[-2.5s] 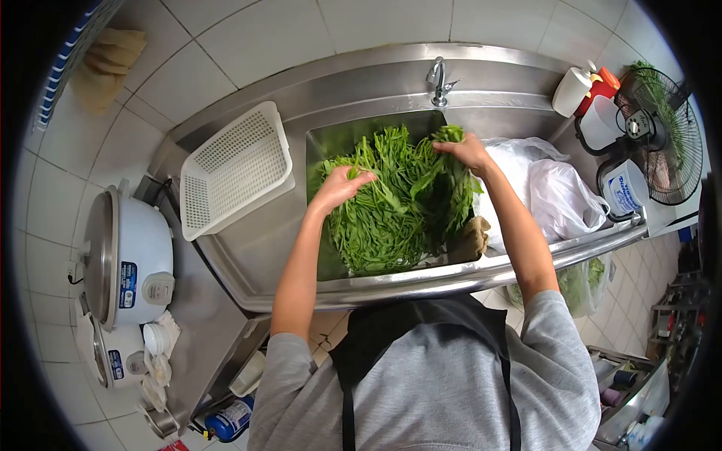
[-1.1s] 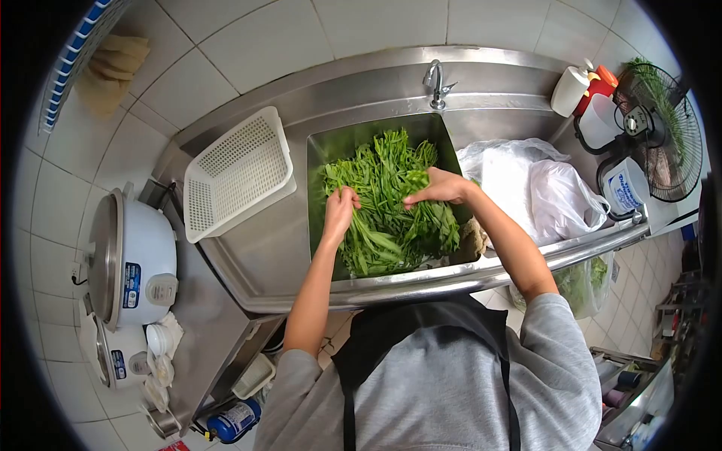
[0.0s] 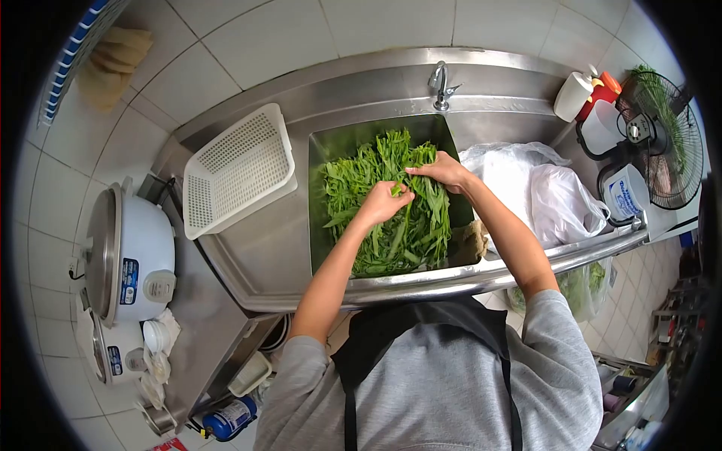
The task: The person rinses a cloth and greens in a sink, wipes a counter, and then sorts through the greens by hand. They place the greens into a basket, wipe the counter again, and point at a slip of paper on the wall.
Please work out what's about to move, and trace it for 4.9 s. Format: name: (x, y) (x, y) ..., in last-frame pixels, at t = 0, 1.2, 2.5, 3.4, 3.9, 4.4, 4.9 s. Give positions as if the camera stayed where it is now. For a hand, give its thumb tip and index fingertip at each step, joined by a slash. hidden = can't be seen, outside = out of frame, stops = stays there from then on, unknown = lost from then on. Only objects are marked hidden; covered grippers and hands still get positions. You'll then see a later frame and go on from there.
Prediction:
bunch of leafy greens: (429, 197) (429, 189) (446, 190) (431, 193) (434, 191) (433, 185) (435, 197)
left hand: (415, 196)/(406, 198) (391, 185)/(394, 194) (402, 216)/(392, 213) (414, 190)/(402, 187) (411, 196)/(404, 194) (391, 193)/(391, 197) (407, 194)/(398, 195)
right hand: (411, 174)/(412, 171) (412, 161)/(409, 161) (430, 153)/(426, 158) (409, 160)/(420, 170) (407, 157)/(419, 170) (411, 160)/(423, 167) (398, 167)/(412, 177)

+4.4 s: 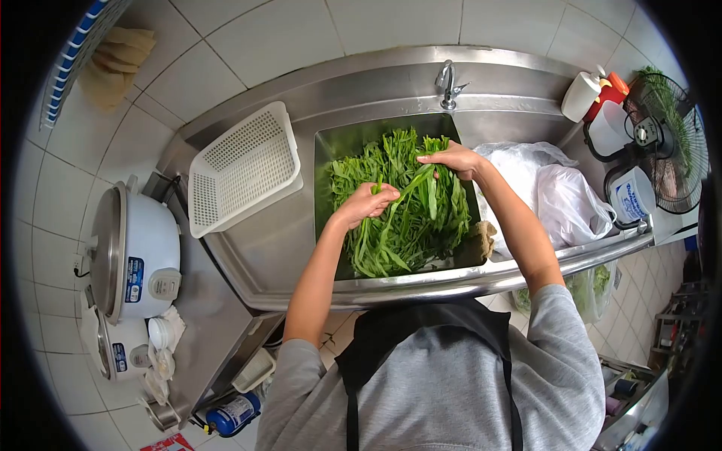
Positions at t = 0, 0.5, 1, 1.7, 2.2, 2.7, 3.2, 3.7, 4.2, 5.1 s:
bunch of leafy greens: (440, 186) (441, 199) (448, 194) (453, 184) (441, 215) (427, 191) (449, 187) (441, 200) (449, 184) (424, 207)
left hand: (398, 194)/(398, 198) (414, 195)/(405, 196) (409, 206)/(410, 211) (382, 189)/(385, 198) (361, 187)/(362, 200) (412, 203)/(406, 203) (398, 203)/(398, 209) (400, 200)/(403, 210) (392, 189)/(392, 195) (382, 178)/(384, 191)
right hand: (417, 162)/(429, 168) (405, 168)/(418, 178) (417, 176)/(422, 165) (413, 169)/(413, 158) (415, 212)/(427, 200) (414, 154)/(408, 164) (429, 152)/(426, 154) (413, 176)/(413, 171) (421, 162)/(419, 154) (397, 178)/(398, 178)

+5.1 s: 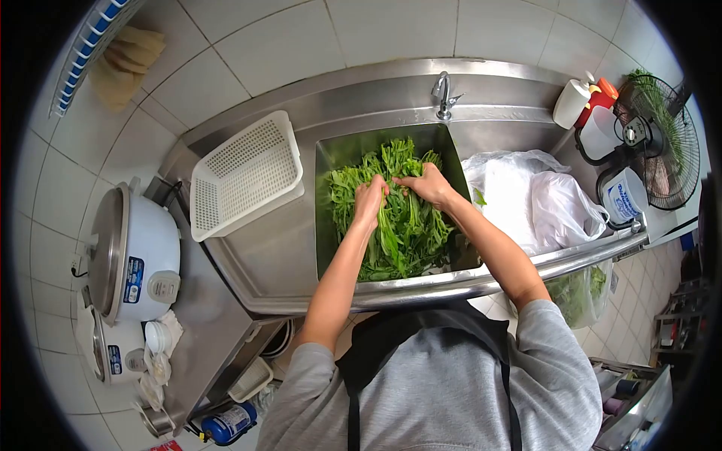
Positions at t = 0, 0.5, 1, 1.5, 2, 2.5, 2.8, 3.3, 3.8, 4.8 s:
bunch of leafy greens: (422, 209) (430, 197) (431, 194) (449, 189) (445, 187) (447, 197) (442, 200) (452, 200) (448, 205) (448, 194)
left hand: (382, 182)/(383, 194) (412, 204)/(404, 203) (407, 204)/(397, 196) (379, 200)/(386, 205) (383, 207)/(383, 210) (413, 195)/(407, 198) (412, 189)/(409, 191) (381, 178)/(375, 180) (410, 200)/(401, 200) (439, 218)/(431, 212)
right hand: (396, 181)/(397, 181) (416, 166)/(417, 171) (422, 164)/(418, 170) (434, 164)/(430, 165) (423, 171)/(427, 168) (418, 177)/(430, 169) (413, 179)/(419, 174) (425, 189)/(436, 173) (415, 195)/(426, 188) (448, 143)/(442, 158)

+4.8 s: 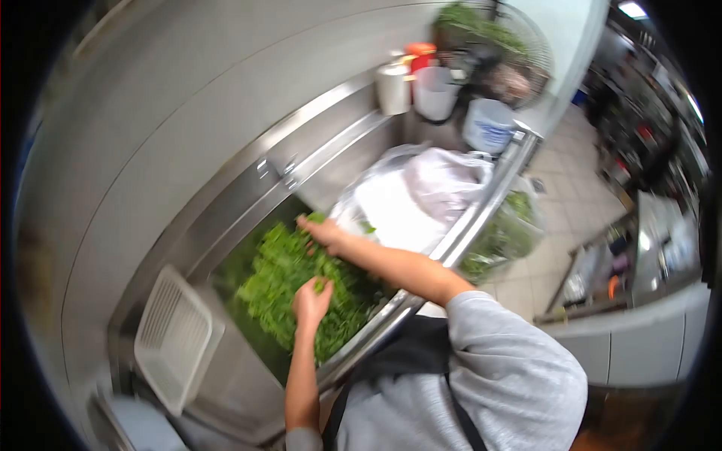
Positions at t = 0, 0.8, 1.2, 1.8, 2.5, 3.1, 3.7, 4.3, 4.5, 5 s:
bunch of leafy greens: (327, 257) (354, 236) (323, 241) (321, 246) (312, 267) (322, 263) (313, 278) (308, 278) (298, 267) (307, 276)
left hand: (331, 283)/(323, 281) (346, 255)/(338, 257) (304, 270)/(302, 267) (259, 297)/(257, 298) (288, 284)/(290, 287) (245, 310)/(255, 311) (293, 292)/(293, 294) (286, 289)/(286, 295) (277, 289)/(278, 300) (286, 283)/(275, 285)
right hand: (297, 217)/(303, 231) (329, 192)/(331, 192) (292, 236)/(298, 230) (276, 229)/(294, 225) (270, 262)/(276, 262) (286, 241)/(297, 251) (270, 251)/(285, 266) (272, 247)/(276, 258) (276, 253)/(277, 250) (268, 259)/(277, 265)

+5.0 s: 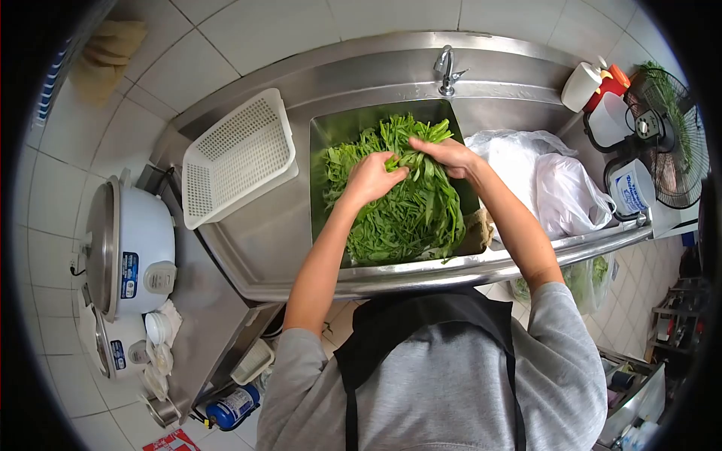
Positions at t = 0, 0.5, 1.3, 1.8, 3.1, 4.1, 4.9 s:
bunch of leafy greens: (431, 180) (476, 172) (434, 149) (447, 161) (439, 154) (430, 145) (451, 172)
left hand: (404, 171)/(390, 167) (331, 176)/(329, 171) (415, 200)/(408, 191) (407, 198)/(400, 201) (416, 173)/(404, 172) (374, 158)/(373, 172) (385, 181)/(367, 168)
right hand: (411, 138)/(409, 149) (458, 147)/(451, 144) (437, 106)/(423, 111) (434, 122)/(429, 131) (428, 117)/(435, 132) (423, 113)/(422, 126) (441, 144)/(424, 159)

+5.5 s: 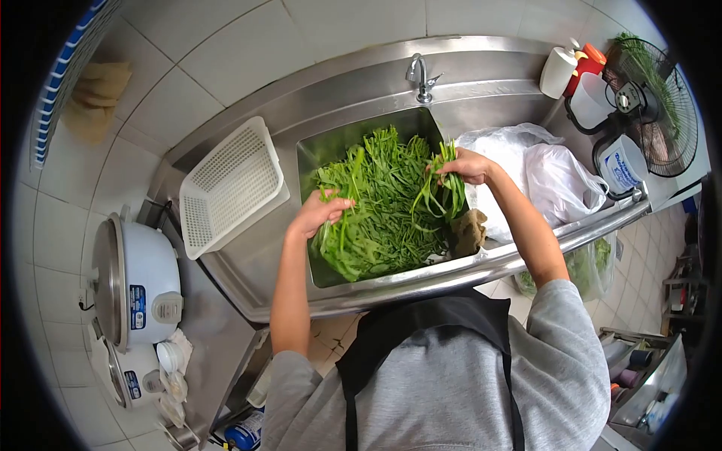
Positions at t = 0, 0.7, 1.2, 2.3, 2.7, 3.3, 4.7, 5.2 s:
bunch of leafy greens: (444, 184) (446, 183) (418, 206) (421, 183) (413, 184) (417, 185) (429, 168) (422, 179)
left hand: (349, 199)/(352, 200) (376, 212)/(369, 214) (409, 197)/(400, 196) (404, 209)/(394, 212) (399, 196)/(402, 207) (394, 198)/(400, 208) (376, 216)/(382, 222) (393, 234)/(382, 235)
right hand: (437, 170)/(428, 166) (441, 152)/(417, 160) (411, 191)/(392, 182) (402, 165)/(404, 167) (402, 179)/(394, 167) (401, 187)/(397, 181) (409, 162)/(407, 167) (432, 136)/(414, 158)

